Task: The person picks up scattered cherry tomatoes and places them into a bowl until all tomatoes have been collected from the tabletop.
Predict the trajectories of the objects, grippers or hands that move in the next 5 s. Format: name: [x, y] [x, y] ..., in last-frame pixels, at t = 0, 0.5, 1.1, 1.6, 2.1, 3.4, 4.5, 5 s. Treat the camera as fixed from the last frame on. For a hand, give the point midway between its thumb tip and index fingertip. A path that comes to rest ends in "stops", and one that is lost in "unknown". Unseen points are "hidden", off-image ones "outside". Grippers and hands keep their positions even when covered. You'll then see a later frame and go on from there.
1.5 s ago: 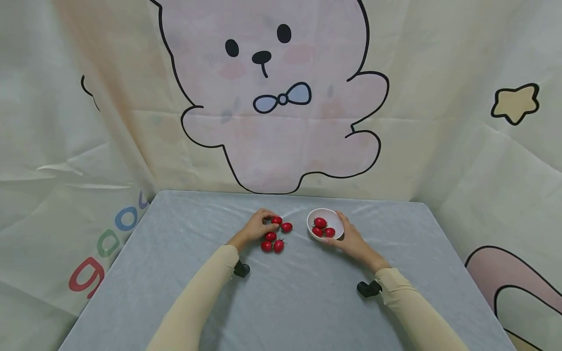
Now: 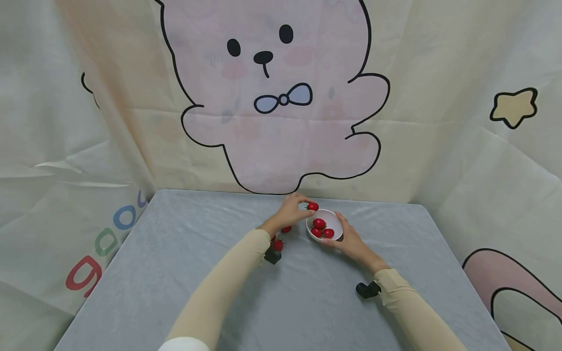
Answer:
red cherry tomato: [313, 207] [326, 212] [331, 216] [331, 227] stops
left hand: [319, 208] [332, 214] [338, 218] [337, 216] [324, 208] [291, 223] [291, 230] [291, 228]

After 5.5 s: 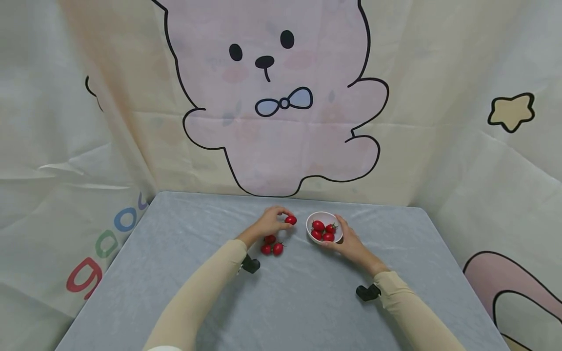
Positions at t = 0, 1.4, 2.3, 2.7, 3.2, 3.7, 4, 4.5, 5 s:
red cherry tomato: [291, 220] [325, 226] [322, 237] stops
left hand: [296, 222] [332, 228] [327, 223] [315, 215] [289, 223] [276, 235] stops

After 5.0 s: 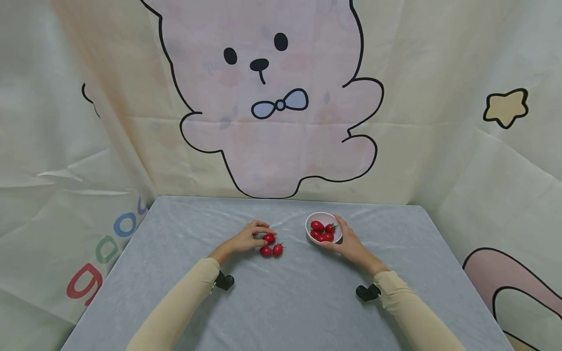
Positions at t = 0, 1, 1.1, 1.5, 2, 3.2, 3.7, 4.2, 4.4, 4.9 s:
red cherry tomato: [270, 238] [270, 233] [271, 230] [273, 224] [291, 217] [323, 214] [325, 219] stops
left hand: [275, 240] [276, 235] [276, 233] [279, 226] [297, 219] [330, 216] [330, 216] [323, 213] [316, 212] [291, 221]

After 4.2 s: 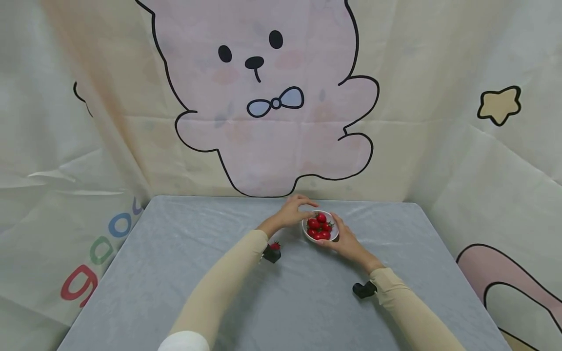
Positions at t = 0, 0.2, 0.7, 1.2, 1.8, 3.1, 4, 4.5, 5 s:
red cherry tomato: [262, 251] [262, 251] [262, 251] [262, 251] [262, 251] [264, 248] [271, 232] [290, 225] [313, 221]
left hand: [319, 211] [313, 210] [288, 220] [272, 238] [269, 252] [269, 251] [277, 237] [295, 229] [319, 222]

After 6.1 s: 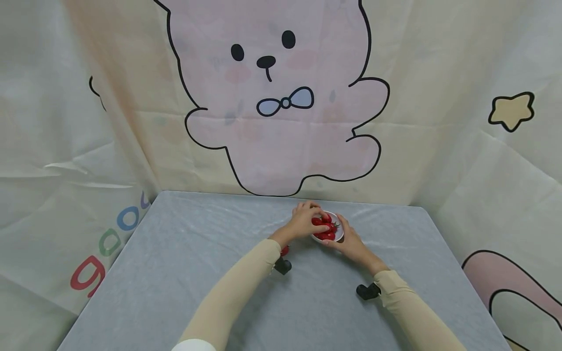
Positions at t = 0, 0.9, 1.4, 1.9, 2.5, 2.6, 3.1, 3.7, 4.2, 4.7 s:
red cherry tomato: [284, 251] [284, 251] [284, 251] [283, 250] [284, 249] [284, 249] [285, 247] [302, 232] [316, 225] [316, 230]
left hand: [332, 224] [305, 232] [291, 251] [288, 253] [288, 254] [288, 254] [289, 252] [306, 236] [319, 229] [318, 228]

